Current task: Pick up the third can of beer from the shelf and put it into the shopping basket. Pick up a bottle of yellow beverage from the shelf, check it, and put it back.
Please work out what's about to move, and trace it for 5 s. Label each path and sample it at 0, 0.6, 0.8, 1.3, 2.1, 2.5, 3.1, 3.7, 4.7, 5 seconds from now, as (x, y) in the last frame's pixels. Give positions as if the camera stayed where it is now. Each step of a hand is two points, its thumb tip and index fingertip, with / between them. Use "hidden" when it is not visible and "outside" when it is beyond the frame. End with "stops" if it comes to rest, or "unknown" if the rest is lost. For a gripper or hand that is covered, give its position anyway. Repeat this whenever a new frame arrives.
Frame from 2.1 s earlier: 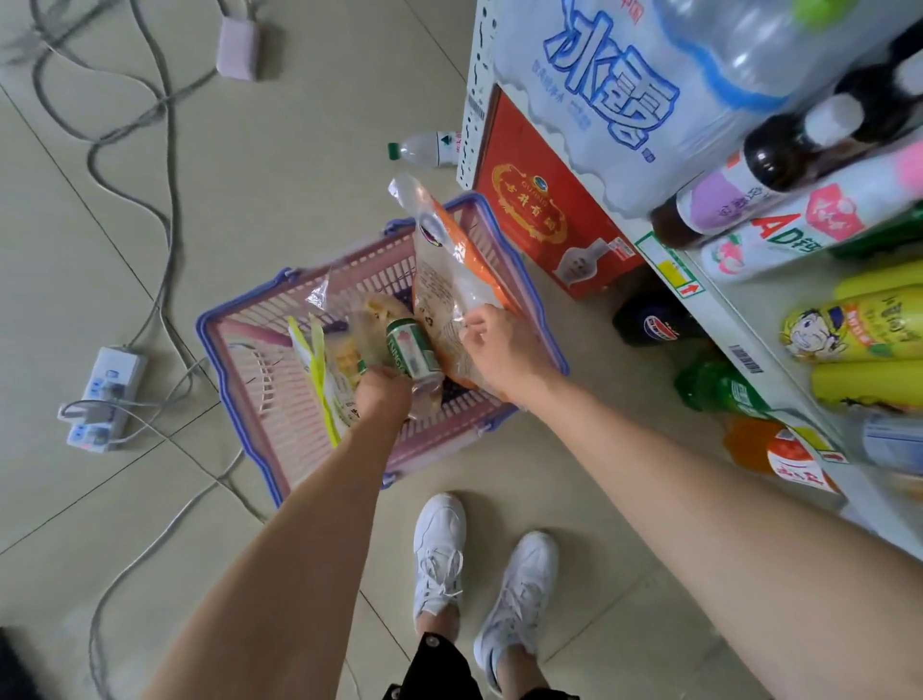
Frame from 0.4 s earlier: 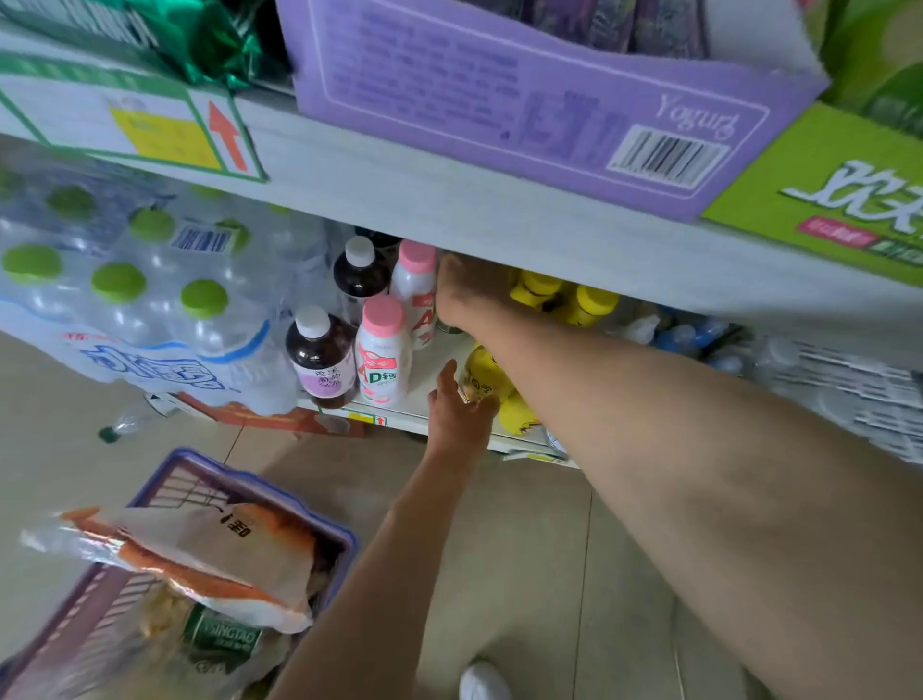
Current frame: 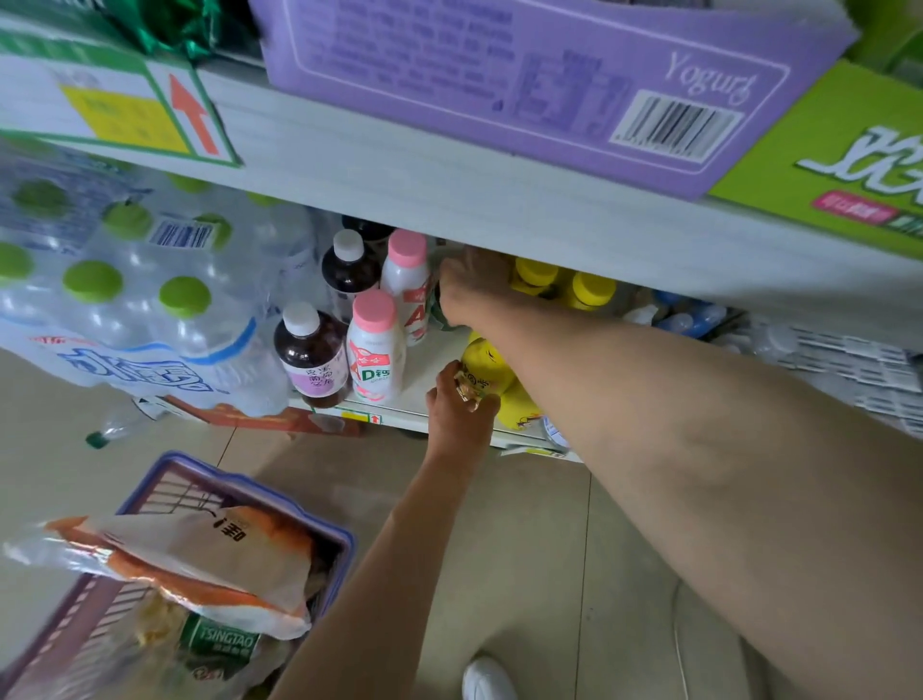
green Tsingtao beer can: hidden (441, 305) (441, 304) (410, 437) (330, 531) (287, 554) outside outside outside outside
orange and white snack bag: (187, 566) (187, 566) (187, 566) (187, 566) (187, 566) (187, 566) (192, 574) (157, 573) (192, 564) (192, 564)
left hand: (491, 395)/(462, 363) (493, 405)/(469, 369) (503, 401)/(481, 377) (383, 428)/(407, 418) (308, 561)/(318, 518) (324, 619)/(285, 550) outside outside (352, 575)/(349, 551) (501, 458)/(453, 417)

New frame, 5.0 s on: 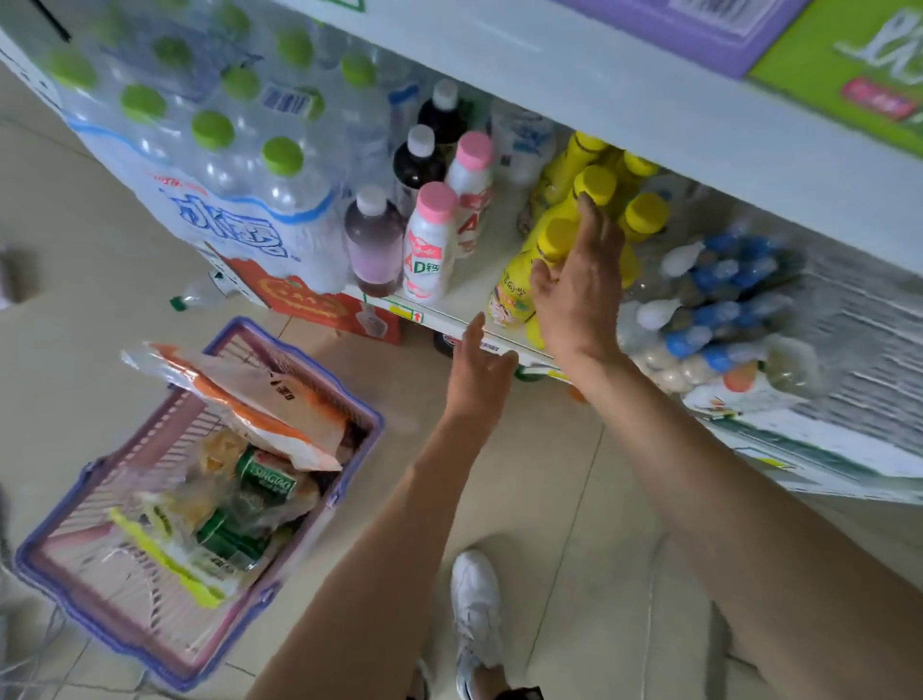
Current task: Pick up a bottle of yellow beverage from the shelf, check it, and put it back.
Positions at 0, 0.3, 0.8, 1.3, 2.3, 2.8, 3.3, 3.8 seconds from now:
yellow beverage bottle: (528, 274) (518, 273) (489, 333) (473, 361) (464, 354) (454, 368) (459, 367) (461, 357)
left hand: (524, 355)/(488, 319) (534, 324)/(509, 284) (466, 361)/(480, 357) (424, 390)/(455, 399) (420, 432)/(419, 411) (388, 421)/(435, 426) (427, 411)/(440, 412) (411, 406)/(465, 439)
right hand: (540, 260)/(583, 198) (523, 268)/(556, 224) (501, 309)/(532, 275) (521, 293)/(526, 277) (511, 230)/(494, 251) (503, 251)/(480, 264) (507, 236)/(495, 266) (514, 243)/(492, 258)

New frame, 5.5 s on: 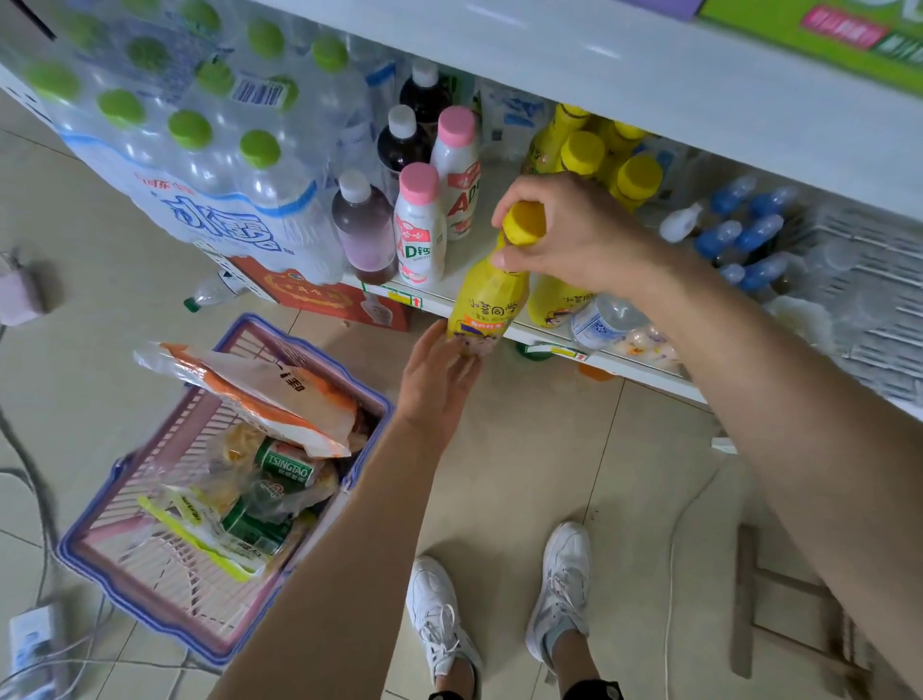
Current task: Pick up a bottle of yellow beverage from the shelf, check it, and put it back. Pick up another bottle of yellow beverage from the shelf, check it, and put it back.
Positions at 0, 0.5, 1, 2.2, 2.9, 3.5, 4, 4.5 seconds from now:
yellow beverage bottle: (492, 286) (512, 261) stops
yellow beverage bottle: (555, 299) (555, 299) (555, 299) (537, 345) (522, 354) (515, 354) (512, 357) (526, 354)
left hand: (461, 343)/(461, 326) (503, 320)/(497, 286) (518, 312)/(517, 280) (494, 365)/(514, 374) (483, 418)/(487, 400) (468, 399)/(496, 404) (453, 397)/(496, 402) (479, 396)/(510, 405)
right hand: (490, 257)/(493, 226) (506, 241)/(509, 207) (508, 242)/(516, 208) (559, 288)/(575, 269) (578, 248)/(567, 276) (569, 230)/(544, 261) (549, 240)/(549, 254) (568, 232)/(570, 258)

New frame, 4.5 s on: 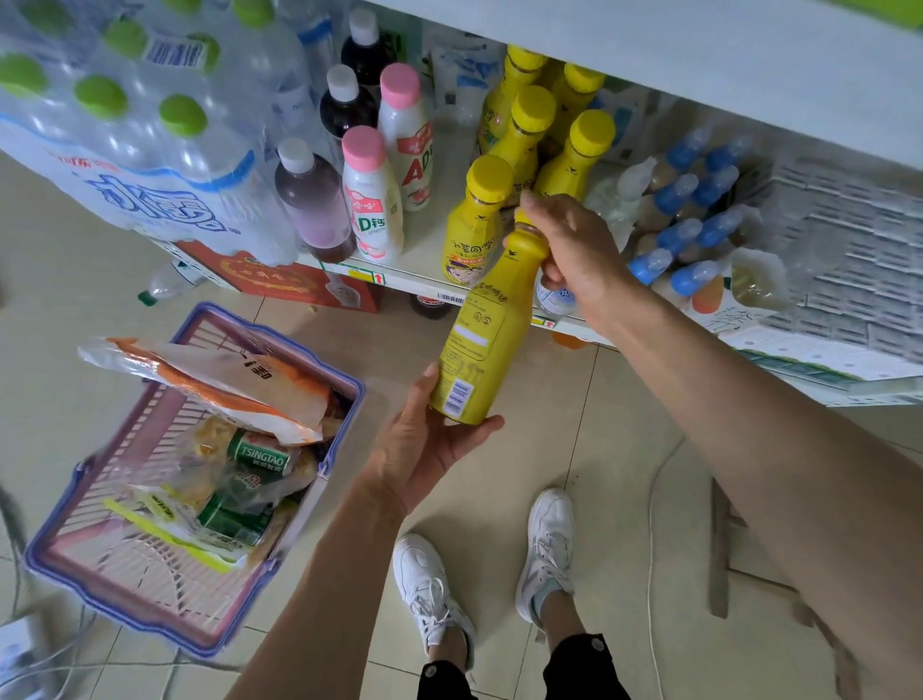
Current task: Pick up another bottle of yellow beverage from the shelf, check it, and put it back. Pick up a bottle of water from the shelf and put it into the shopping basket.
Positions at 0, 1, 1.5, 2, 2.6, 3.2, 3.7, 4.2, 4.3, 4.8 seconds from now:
yellow beverage bottle: (487, 322) (507, 306) (538, 237) (527, 242) (534, 234) stops
clear water bottle with white cap: (555, 296) (555, 296) (555, 296) (555, 296) (555, 296) (567, 279) (527, 355) (511, 346) (509, 345) (491, 344)
left hand: (442, 367)/(475, 374) (451, 344)/(500, 360) (505, 291)/(520, 293) (532, 293)/(528, 272) (544, 300)/(540, 285) (570, 305)/(569, 289) (492, 362)/(525, 388) (483, 367)/(489, 378) (491, 388)/(479, 377) (437, 372)/(489, 384)
right hand: (520, 190)/(524, 218) (531, 178)/(536, 208) (539, 184)/(563, 159) (516, 221)/(541, 184) (617, 170)/(629, 176) (595, 259)/(598, 239) (583, 271)/(588, 286) (566, 256)/(557, 252) (559, 249)/(551, 245) (529, 234)/(520, 242)

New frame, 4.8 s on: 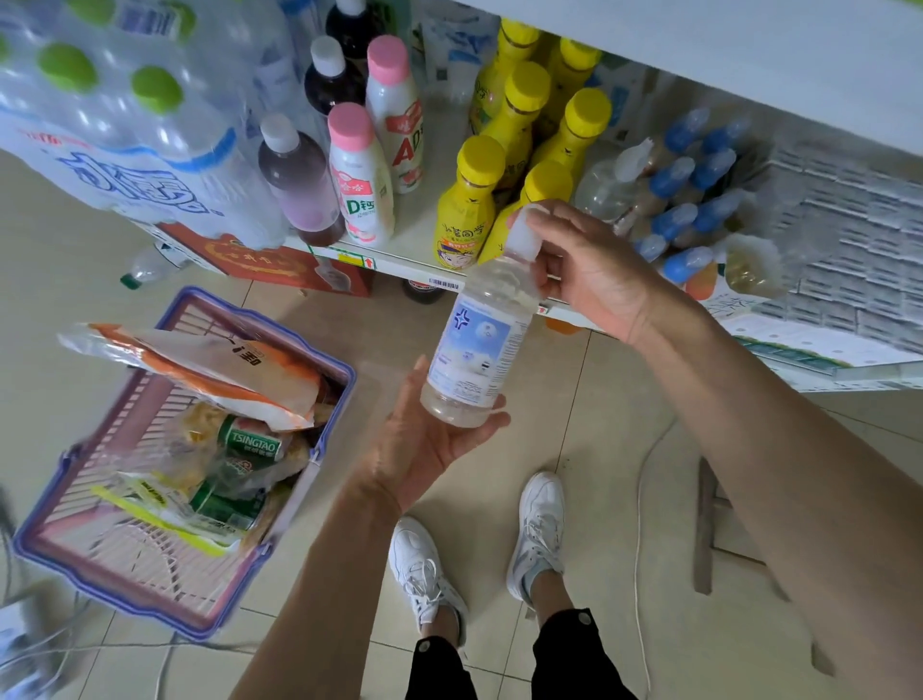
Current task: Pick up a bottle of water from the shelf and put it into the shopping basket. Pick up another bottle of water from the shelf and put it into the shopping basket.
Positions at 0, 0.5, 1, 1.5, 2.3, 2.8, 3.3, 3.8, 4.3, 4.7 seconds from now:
orange and white snack bag: (213, 372) (213, 372) (213, 372) (213, 372) (224, 357) stops
clear water bottle with white cap: (483, 331) (470, 339) (366, 409) (226, 438) (279, 436) (297, 432) stops
clear water bottle with white cap: (610, 185) (610, 185) (610, 185) (610, 185) (610, 185) (610, 185) (610, 185) (590, 213) (593, 229) (573, 323)
left hand: (429, 359)/(481, 372) (419, 379)/(467, 374) (333, 447)/(366, 448) (189, 476)/(210, 466) (245, 456)/(262, 446) (382, 410)/(399, 403) (574, 291)/(581, 274) (608, 249)/(591, 235) (577, 271)/(573, 252) (512, 350)/(521, 351)
right hand: (523, 219)/(513, 227) (475, 216)/(483, 233) (342, 349)/(348, 341) (199, 432)/(215, 425) (258, 399)/(261, 405) (435, 339)/(432, 345) (644, 184)/(665, 137) (616, 196)/(608, 175) (607, 217)/(602, 192) (577, 277)/(583, 272)

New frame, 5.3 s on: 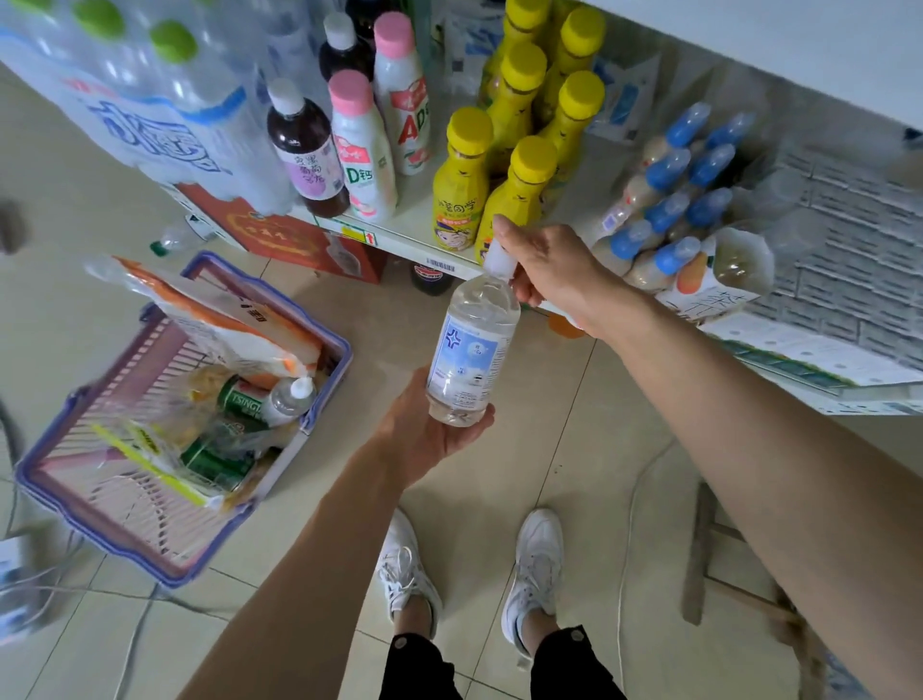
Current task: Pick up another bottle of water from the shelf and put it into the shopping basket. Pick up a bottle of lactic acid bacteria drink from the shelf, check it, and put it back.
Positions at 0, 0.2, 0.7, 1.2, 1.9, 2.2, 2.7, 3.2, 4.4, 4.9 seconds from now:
clear water bottle with white cap: (473, 342) (458, 345) (435, 349) (430, 353) (415, 346) (415, 354) (337, 394) (214, 399) (244, 373) (244, 373)
left hand: (446, 367)/(481, 385) (428, 371)/(465, 389) (398, 376)/(447, 398) (382, 374)/(422, 379) (358, 370)/(410, 377) (366, 381)/(414, 394) (289, 413)/(330, 409) (200, 402)/(224, 411) (325, 353)/(336, 348) (553, 314)/(561, 297)
right hand: (493, 217)/(497, 267) (473, 222)/(479, 269) (429, 234)/(451, 270) (437, 251)/(441, 254) (414, 242)/(425, 254) (409, 248)/(427, 264) (330, 331)/(338, 318) (166, 374)/(188, 356) (375, 299)/(377, 306) (659, 238)/(673, 209)

